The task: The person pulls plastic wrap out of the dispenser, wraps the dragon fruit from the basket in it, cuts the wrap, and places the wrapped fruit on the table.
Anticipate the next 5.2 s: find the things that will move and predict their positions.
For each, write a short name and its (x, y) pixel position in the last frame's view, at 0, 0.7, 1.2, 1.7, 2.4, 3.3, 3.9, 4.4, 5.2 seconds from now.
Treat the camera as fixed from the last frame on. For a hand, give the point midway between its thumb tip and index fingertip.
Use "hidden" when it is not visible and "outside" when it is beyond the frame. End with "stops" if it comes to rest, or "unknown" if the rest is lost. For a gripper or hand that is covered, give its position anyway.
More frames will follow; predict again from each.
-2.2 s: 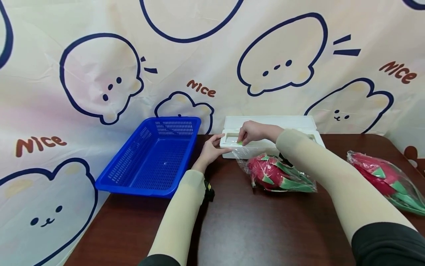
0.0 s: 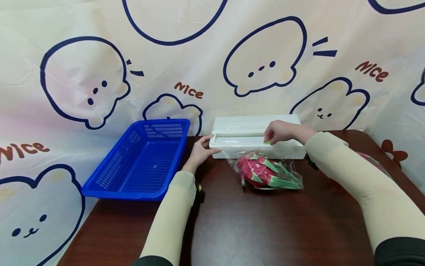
small green slide cutter: (268, 143) (281, 142) (284, 142) (292, 142) (303, 141) stops
left hand: (212, 142) (213, 142) (213, 142) (213, 142) (213, 142) (211, 138) (221, 142) (220, 145) (220, 148)
right hand: (263, 144) (276, 144) (279, 144) unknown

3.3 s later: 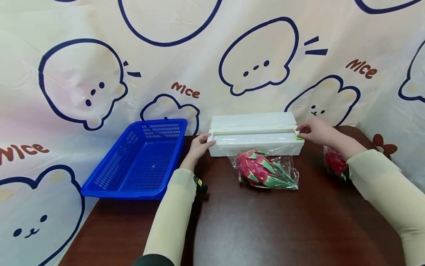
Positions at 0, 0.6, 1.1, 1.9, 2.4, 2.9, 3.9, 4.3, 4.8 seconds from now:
sheet of clear plastic wrap: (262, 160) (261, 158) (260, 158) (261, 159) (262, 167) stops
left hand: (209, 137) (218, 141) (217, 144) (217, 146) (223, 156) (226, 168) (242, 163) (243, 160) (242, 156)
right hand: (292, 135) (289, 143) (290, 144) (292, 143) (288, 148) (282, 158) (275, 158) (276, 157) (271, 165)

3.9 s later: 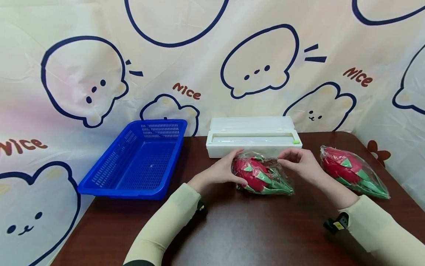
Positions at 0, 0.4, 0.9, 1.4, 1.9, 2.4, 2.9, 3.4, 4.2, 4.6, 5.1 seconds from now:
left hand: (241, 164) (242, 162) (241, 157) (240, 157) (242, 155) (243, 153) (244, 154) (245, 154) (239, 151) (246, 161) (246, 165)
right hand: (274, 160) (275, 159) (270, 167) (267, 167) (256, 166) (255, 167) (254, 166) (254, 166) (253, 165) (252, 164) (264, 152)

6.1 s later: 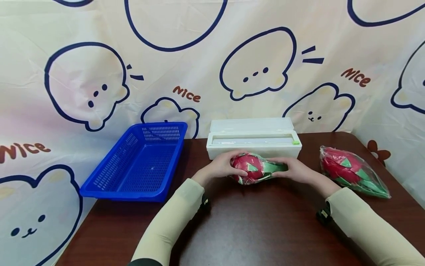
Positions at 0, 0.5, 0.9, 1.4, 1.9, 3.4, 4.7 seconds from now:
left hand: (245, 163) (244, 162) (243, 161) (235, 165) (237, 163) (243, 166) (232, 162)
right hand: (266, 167) (275, 167) (276, 169) (276, 170) (275, 168) (260, 169) (256, 162)

